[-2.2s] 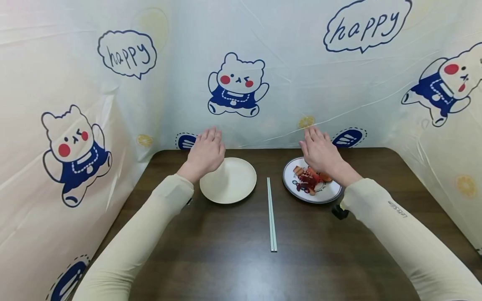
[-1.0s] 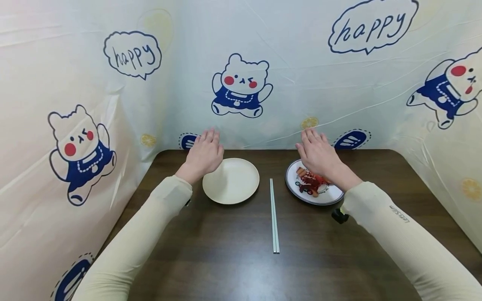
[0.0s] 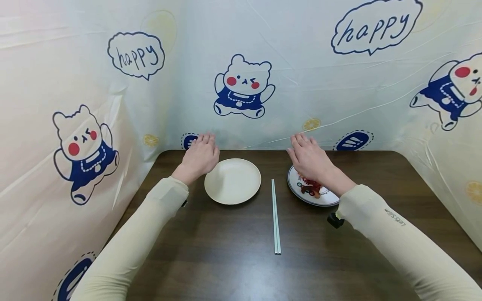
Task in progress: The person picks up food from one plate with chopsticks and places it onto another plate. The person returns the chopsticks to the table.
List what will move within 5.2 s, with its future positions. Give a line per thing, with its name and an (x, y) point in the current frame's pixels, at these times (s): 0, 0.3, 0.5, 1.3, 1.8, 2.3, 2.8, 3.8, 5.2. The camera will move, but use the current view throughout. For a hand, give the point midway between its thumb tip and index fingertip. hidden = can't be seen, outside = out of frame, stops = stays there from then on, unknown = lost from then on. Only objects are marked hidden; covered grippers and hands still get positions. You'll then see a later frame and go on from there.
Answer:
right hand: (283, 144) (279, 149) (278, 152) (274, 164) (272, 171) (271, 178) (270, 186) (269, 210) (269, 219)

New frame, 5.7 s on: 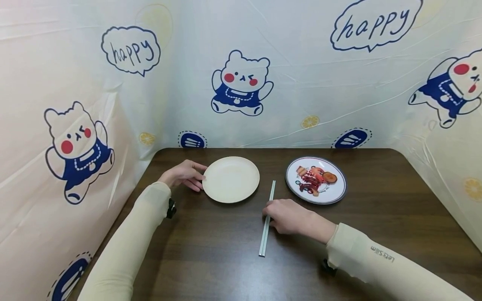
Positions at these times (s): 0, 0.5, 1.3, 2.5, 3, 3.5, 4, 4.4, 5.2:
right hand: (262, 222) (262, 223) (262, 223) (258, 227) (252, 232) (248, 228) (244, 227) (246, 227) (248, 228)

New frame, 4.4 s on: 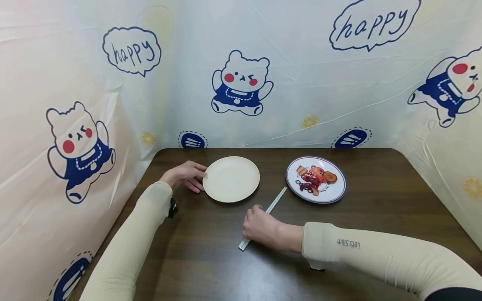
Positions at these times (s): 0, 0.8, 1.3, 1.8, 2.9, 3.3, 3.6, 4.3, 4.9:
pair of pale green chopsticks: (264, 217) (265, 218) (264, 219) (263, 219) (257, 212) (259, 192) (264, 186) (270, 186) (276, 186)
right hand: (246, 226) (249, 227) (247, 228) (246, 226) (248, 215) (250, 198) (256, 192) (258, 187) (265, 187)

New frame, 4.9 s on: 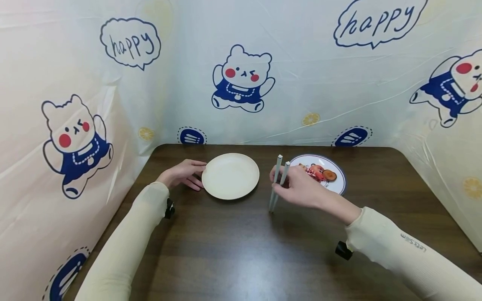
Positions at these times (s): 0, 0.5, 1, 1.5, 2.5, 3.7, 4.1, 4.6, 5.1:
pair of pale green chopsticks: (277, 185) (280, 185) (283, 186) (287, 184) (285, 184) (294, 182) (298, 179) (301, 176) (299, 179)
right hand: (266, 185) (264, 182) (266, 189) (268, 184) (267, 184) (274, 179) (281, 176) (286, 170) (289, 168)

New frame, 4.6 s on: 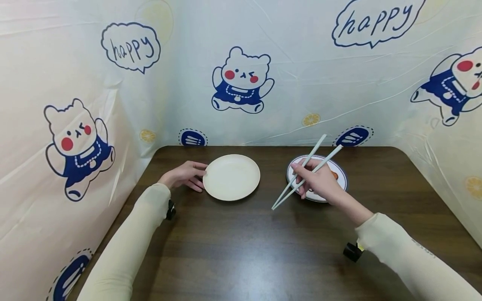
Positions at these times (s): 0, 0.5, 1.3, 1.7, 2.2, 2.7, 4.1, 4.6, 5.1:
pair of pale green chopsticks: (301, 176) (299, 180) (300, 177) (305, 177) (322, 172) (334, 169) (347, 166) stops
right hand: (286, 170) (288, 169) (290, 172) (294, 168) (312, 164) (325, 160) (339, 158) (335, 158) (334, 159)

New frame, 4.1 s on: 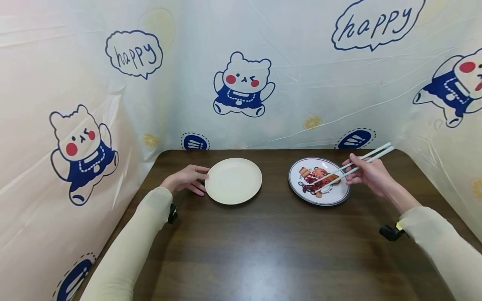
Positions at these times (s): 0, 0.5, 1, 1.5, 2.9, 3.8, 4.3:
dark red piece of food: (312, 182) (310, 189) (313, 191) (314, 191) (316, 188) (321, 184) (322, 179)

